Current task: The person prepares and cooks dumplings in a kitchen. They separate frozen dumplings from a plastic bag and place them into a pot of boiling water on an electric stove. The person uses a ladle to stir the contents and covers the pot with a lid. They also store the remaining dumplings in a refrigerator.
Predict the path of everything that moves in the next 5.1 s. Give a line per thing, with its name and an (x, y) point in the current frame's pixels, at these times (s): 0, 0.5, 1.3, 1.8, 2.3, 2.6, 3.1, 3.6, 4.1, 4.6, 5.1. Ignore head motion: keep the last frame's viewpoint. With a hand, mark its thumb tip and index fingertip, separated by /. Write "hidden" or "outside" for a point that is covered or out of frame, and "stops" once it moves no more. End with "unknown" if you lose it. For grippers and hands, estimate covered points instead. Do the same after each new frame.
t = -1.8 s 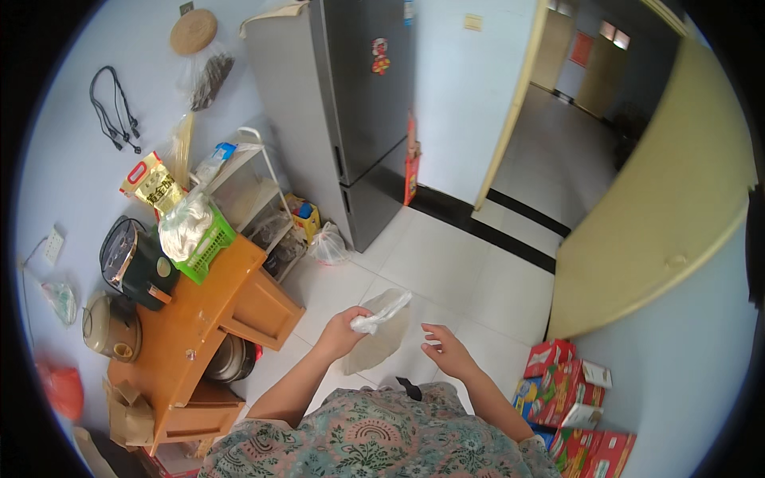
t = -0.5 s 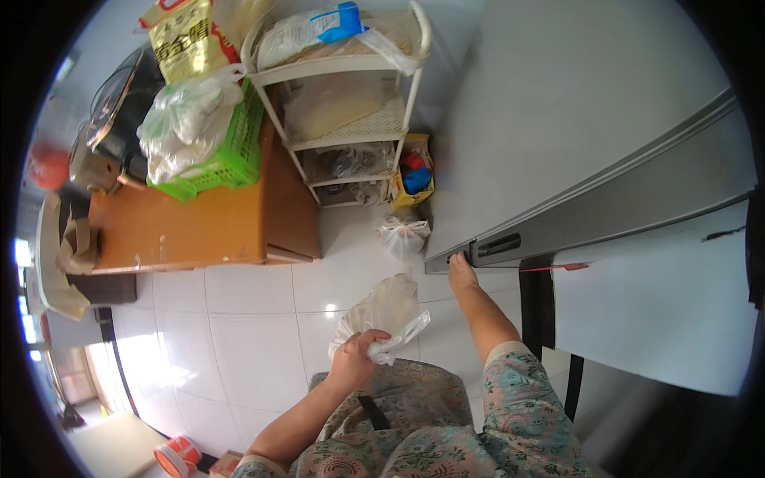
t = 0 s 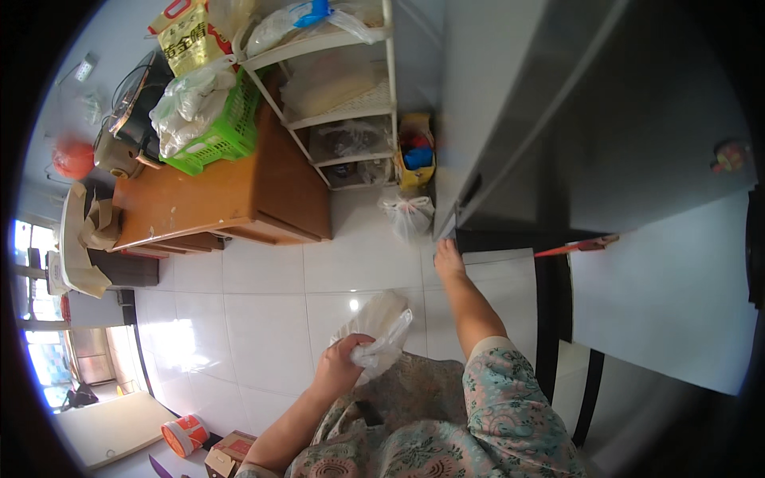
clear plastic bag of dumplings: (378, 330) (462, 357) (531, 319) (548, 299) (526, 269) (529, 275) (546, 293) (543, 265) (559, 266) (567, 262) (539, 261)
gray lower freezer door: (484, 241) (559, 292) (578, 303) stops
clear plastic freezer drawer: hidden (506, 219) (506, 219) (506, 219) (511, 213) (522, 215) (536, 250) (575, 267) (527, 245) (510, 253) (528, 266)
left hand: (370, 360)/(370, 342) (428, 370)/(432, 349) (496, 344)/(506, 319) (519, 312)/(530, 296) (503, 210)/(518, 197) (508, 220)/(523, 210) (506, 277)/(508, 257) (502, 243)/(519, 236) (507, 261)/(510, 236) (503, 268)/(508, 257) (503, 267)/(507, 262)
right hand: (444, 260)/(444, 250) (496, 346)/(501, 330) (498, 360)/(527, 324) (512, 302)/(514, 294) (531, 268)/(535, 261) (550, 280)/(554, 265) (574, 288)/(583, 279) (548, 263)/(555, 258) (593, 257)/(599, 252) (605, 255)/(613, 251) (552, 243)/(561, 228)

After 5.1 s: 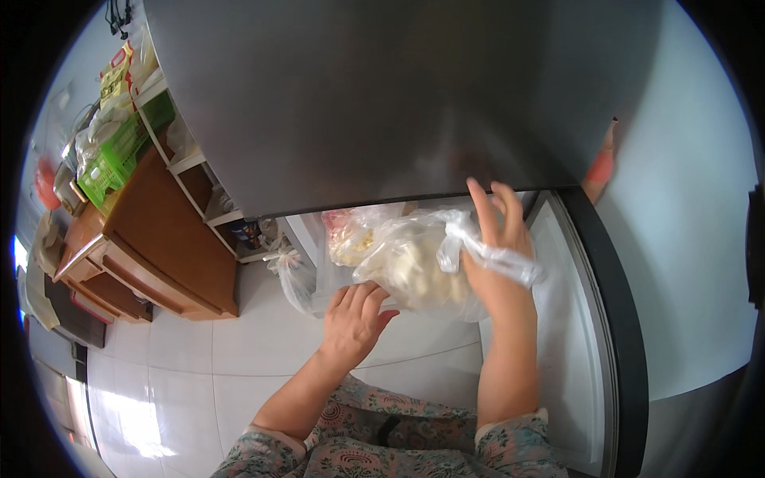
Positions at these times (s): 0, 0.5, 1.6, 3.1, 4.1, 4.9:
clear plastic bag of dumplings: (421, 263) (413, 242) (429, 231) hidden hidden hidden
gray lower freezer door: (582, 323) (582, 323) (582, 323) (483, 331) (398, 280) (398, 280)
clear plastic freezer drawer: (412, 287) (434, 273) (432, 238) hidden hidden hidden
left hand: (393, 312)/(386, 295) (398, 304)/(402, 256) (507, 270)/(523, 245) outside/(378, 476) (236, 412)/(250, 403) unknown
right hand: (462, 238)/(463, 196) (426, 221)/(424, 197) (570, 315)/(613, 284) (449, 393)/(480, 350) (320, 417)/(335, 333) unknown

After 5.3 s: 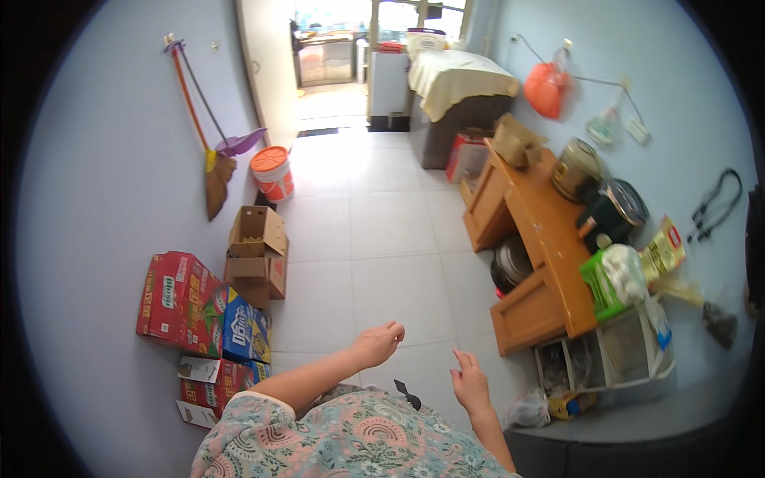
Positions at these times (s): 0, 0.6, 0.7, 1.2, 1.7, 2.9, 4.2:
left hand: (397, 343)/(399, 342) (349, 229)/(352, 233) (345, 198)/(348, 200) (318, 125)/(318, 126) (334, 63)/(336, 68) (333, 49)/(336, 49) (361, 39)/(365, 39)
right hand: (452, 372)/(456, 357) (433, 242)/(432, 234) (422, 197)/(421, 191) (350, 116)/(347, 120) (338, 62)/(334, 66) (337, 47)/(335, 52) (367, 36)/(368, 40)

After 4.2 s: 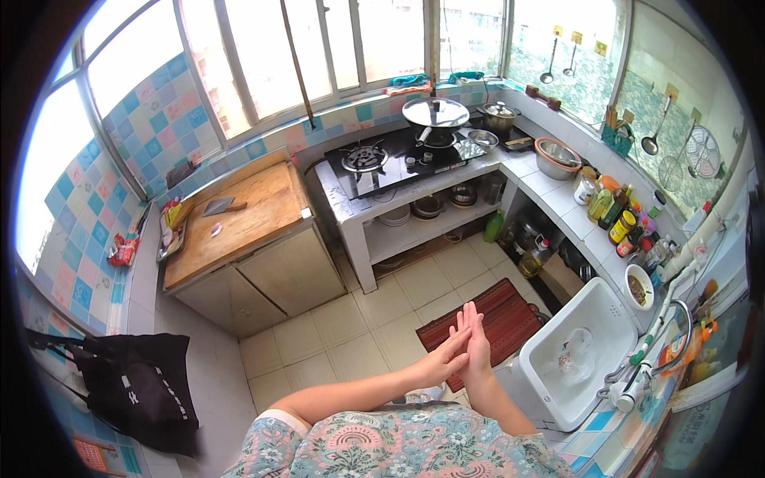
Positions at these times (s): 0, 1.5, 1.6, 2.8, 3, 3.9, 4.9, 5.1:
reddish-brown cloth: hidden hidden hidden (541, 137) (541, 137) (538, 110) (526, 139) (534, 145)
left hand: (468, 357)/(472, 325) (583, 256)/(586, 256) (586, 253)/(589, 253) (521, 157)/(520, 154) (508, 146)/(507, 148) (510, 134)/(508, 133) (525, 135)/(526, 135) (521, 150)/(521, 147)
right hand: (483, 314)/(469, 303) (596, 265)/(590, 265) (598, 259)/(592, 259) (525, 150)/(522, 152) (531, 142)/(532, 140) (542, 111)/(541, 109) (529, 148)/(529, 148) (542, 148)/(546, 143)

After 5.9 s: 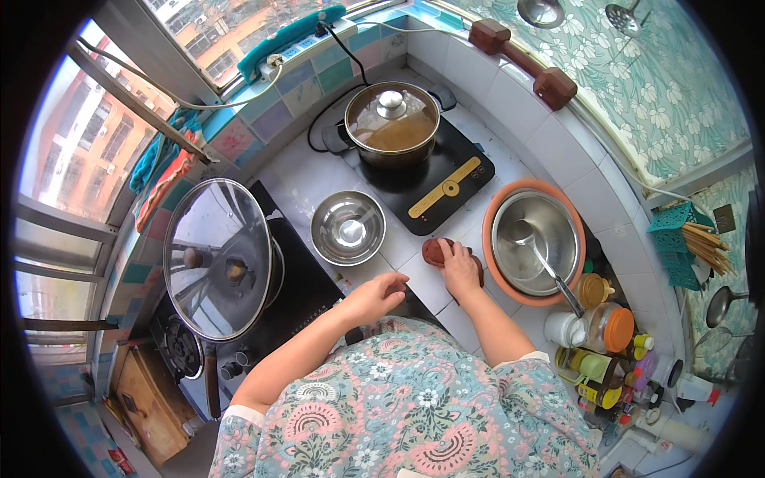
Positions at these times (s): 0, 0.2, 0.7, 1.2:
reddish-brown cloth: (445, 256) (444, 201) (461, 151) (433, 243)
left hand: (401, 296)/(405, 278) (400, 286)/(404, 271) (379, 271)/(379, 267) (355, 265)/(350, 261)
right hand: (439, 265)/(442, 240) (444, 202)/(449, 178) (463, 151)/(451, 140) (448, 249)/(435, 222)

